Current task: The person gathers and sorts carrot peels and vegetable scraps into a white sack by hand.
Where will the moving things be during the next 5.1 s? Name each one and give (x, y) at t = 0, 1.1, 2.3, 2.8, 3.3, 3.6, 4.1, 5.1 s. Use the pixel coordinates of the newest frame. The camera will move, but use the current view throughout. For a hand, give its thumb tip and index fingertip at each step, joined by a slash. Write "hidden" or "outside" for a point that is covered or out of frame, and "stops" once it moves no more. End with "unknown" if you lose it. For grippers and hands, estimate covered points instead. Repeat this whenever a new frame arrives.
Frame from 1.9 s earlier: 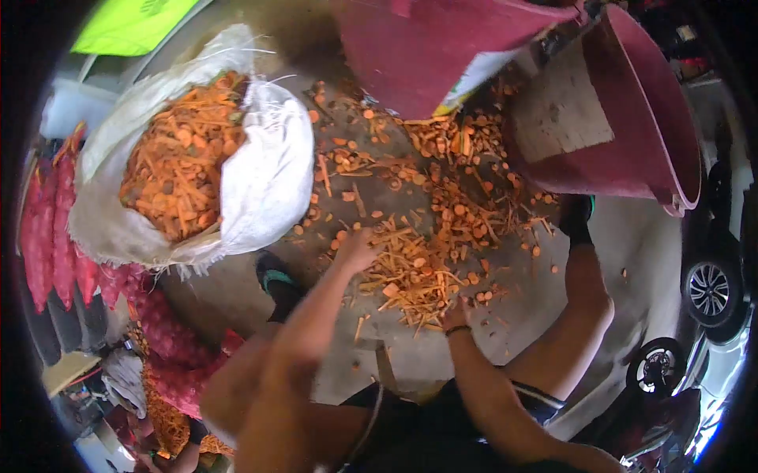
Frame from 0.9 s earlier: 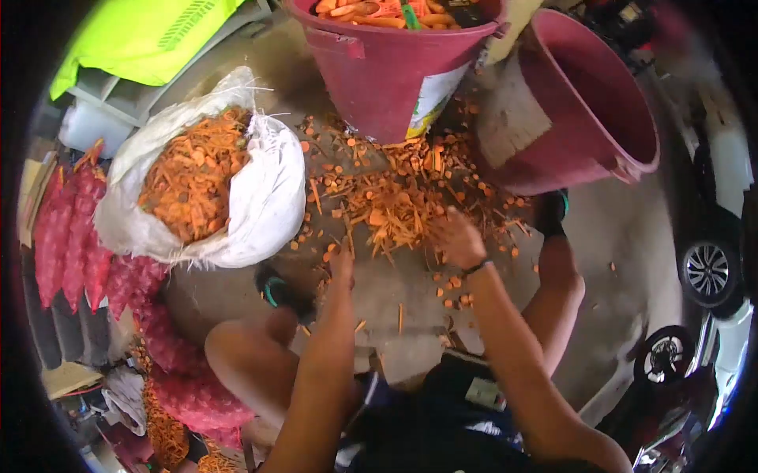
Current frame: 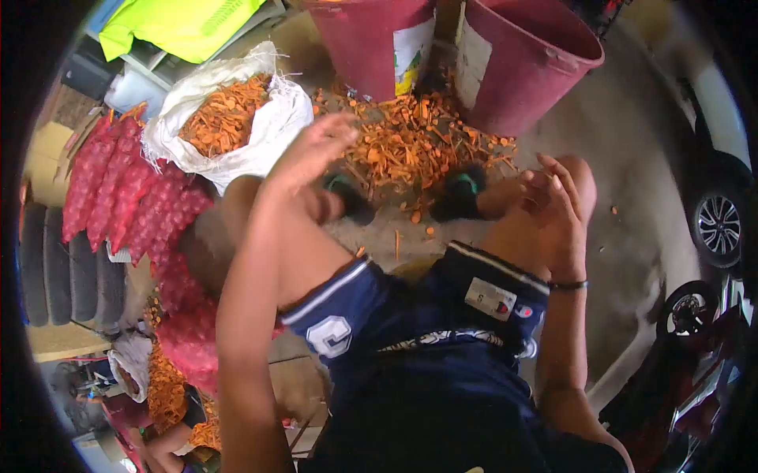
bunch of carrot peels and scraps: (405, 144) (405, 144) (405, 144) (405, 144) (402, 131) (402, 125) (403, 107) (423, 73)
left hand: (352, 131)/(352, 119) (373, 172)/(365, 153) (332, 105)/(330, 102) (337, 100)/(330, 100) (345, 96)/(336, 102) (331, 82)/(319, 90) outside outside/(313, 6)
right hand: (557, 176)/(541, 157) (486, 152)/(482, 138) (501, 158)/(512, 150) (512, 140)/(519, 139) (451, 136)/(455, 125) (454, 130)/(460, 121) (421, 113)/(426, 99) (426, 68)/(429, 59)

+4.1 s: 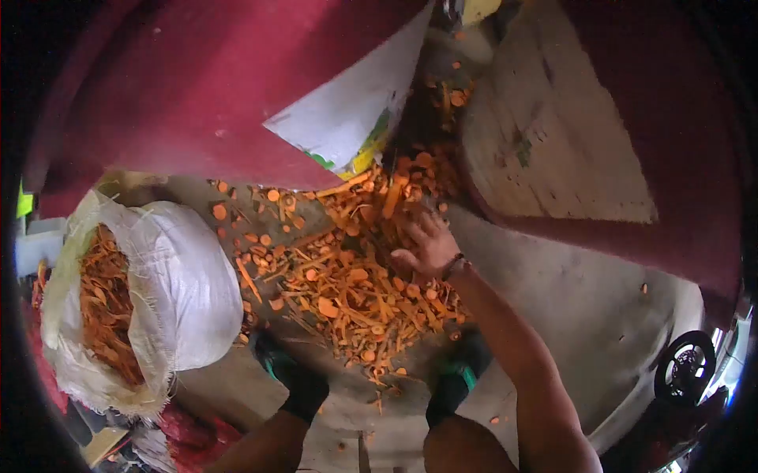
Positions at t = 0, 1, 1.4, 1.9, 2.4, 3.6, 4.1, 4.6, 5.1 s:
maroon bucket of peeled carrots: (237, 95) (272, 60) (270, 63) (284, 74) (276, 83) (234, 76) (337, 46) stops
bunch of carrot peels and scraps: (361, 278) (402, 264) (402, 264) (402, 264) (402, 264) (351, 283) (299, 297) (302, 290) (275, 304)
right hand: (400, 242)/(409, 205) (402, 107)/(408, 85) (420, 70)/(432, 53) (429, 74)/(447, 59) (394, 132)/(403, 108) (374, 225)/(368, 209) (323, 247)/(321, 213) (238, 291)/(226, 276) (231, 253)/(220, 241)

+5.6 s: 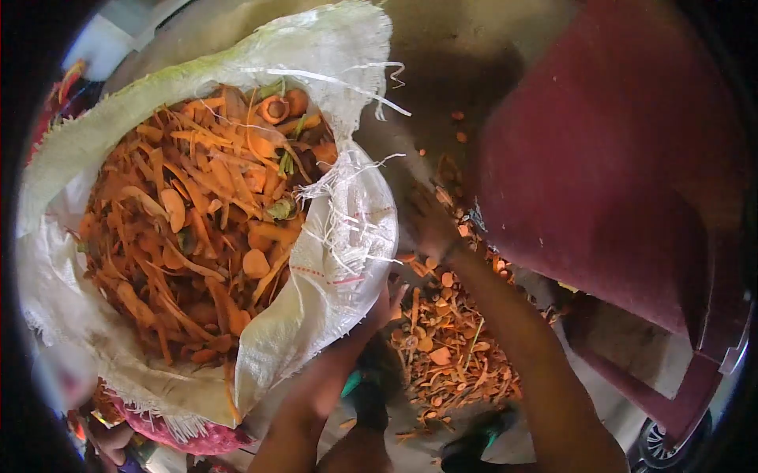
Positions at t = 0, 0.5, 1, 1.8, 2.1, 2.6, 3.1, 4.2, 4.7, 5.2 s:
bunch of carrot peels and scraps: (456, 343) (445, 326) (454, 337) (471, 359) (469, 363) (467, 355) (475, 349) (477, 343) (519, 334) (467, 363)
left hand: (409, 291)/(390, 259) (407, 269)/(387, 246) (411, 266)/(397, 241) (449, 333)/(447, 297) (439, 338)/(437, 310) (457, 240)/(454, 216) (488, 354)/(490, 321) (508, 378)/(500, 363) (519, 425)/(511, 413) (62, 384)/(56, 350)
right hand: (404, 226)/(400, 209) (431, 116)/(450, 107) (431, 239)/(431, 214) (451, 304)/(443, 278) (474, 319)/(472, 290) (471, 300)/(474, 270) (522, 379)/(525, 354) (508, 369)/(504, 359) (539, 413)/(540, 392) (110, 457)/(79, 377)

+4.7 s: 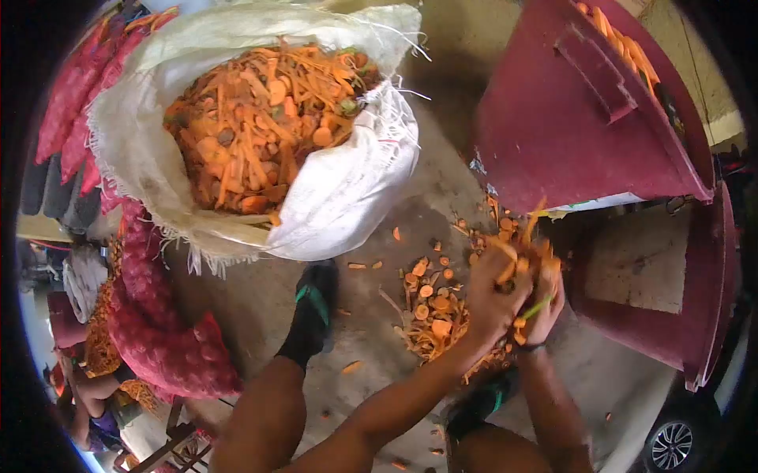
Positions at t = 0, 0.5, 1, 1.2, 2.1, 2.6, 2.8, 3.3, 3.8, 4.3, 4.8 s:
bunch of carrot peels and scraps: (521, 272) (475, 309) (475, 309) (460, 325) (487, 251) (483, 293) (483, 293) (487, 294) (500, 280) (522, 281) (462, 198)
left hand: (525, 271)/(515, 256) (155, 112)/(162, 103) (438, 310)/(422, 280) (451, 320)/(424, 291) (440, 233)/(451, 227) (338, 201)/(331, 180) (430, 314)/(427, 309) (454, 355)/(445, 349) (500, 244)/(490, 224) (530, 272)/(525, 261) (432, 194)/(433, 168)
right hand: (542, 272)/(540, 258) (225, 84)/(249, 56) (492, 374)/(517, 347) (475, 371)/(501, 339) (471, 279)/(456, 209) (393, 181)/(374, 124) (466, 377)/(462, 363) (458, 359)/(456, 332) (555, 286)/(566, 278) (538, 278)/(533, 267) (470, 172)/(455, 153)

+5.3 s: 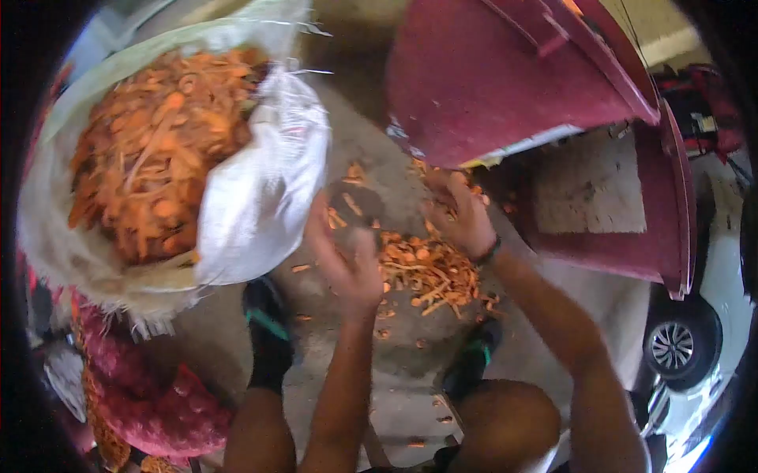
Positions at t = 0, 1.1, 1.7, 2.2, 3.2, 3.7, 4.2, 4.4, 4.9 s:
bunch of carrot peels and scraps: (432, 270) (441, 238) (457, 259) (373, 278) (432, 223) (428, 224) (431, 248) (438, 261) (425, 263)
left hand: (363, 243)/(313, 207) (398, 216)/(394, 187) (456, 251)/(450, 245) (72, 171)/(91, 147) (423, 228)/(409, 195) (440, 215)/(441, 188) (439, 230)/(442, 227) (422, 242)/(431, 236) (80, 218)/(85, 199)
right hand: (426, 217)/(433, 182) (476, 207)/(478, 193) (471, 246)/(458, 241) (90, 69)/(115, 64) (443, 241)/(459, 211) (450, 216)/(453, 197) (450, 233)/(446, 223) (442, 238)/(436, 229) (194, 34)/(205, 21)

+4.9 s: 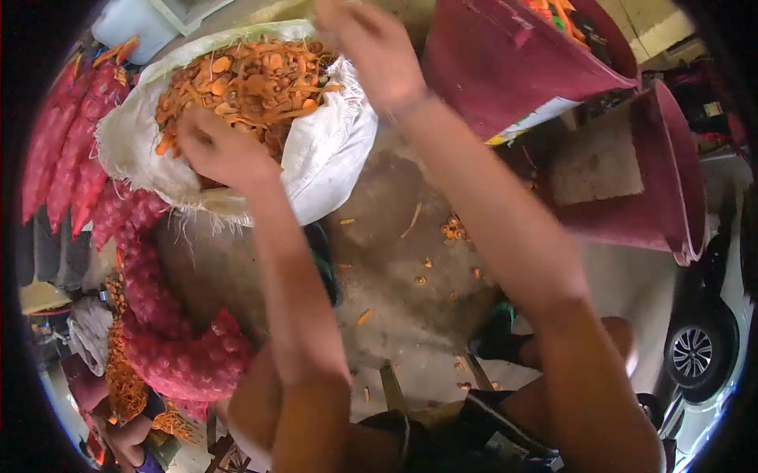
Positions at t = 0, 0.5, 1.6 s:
bunch of carrot peels and scraps: (454, 229) (454, 229) (454, 213)
left hand: (215, 112)/(211, 108) (363, 319)/(343, 336) (469, 267)/(458, 233)
right hand: (333, 28)/(325, 22) (499, 307)/(508, 307) (455, 203)/(458, 196)

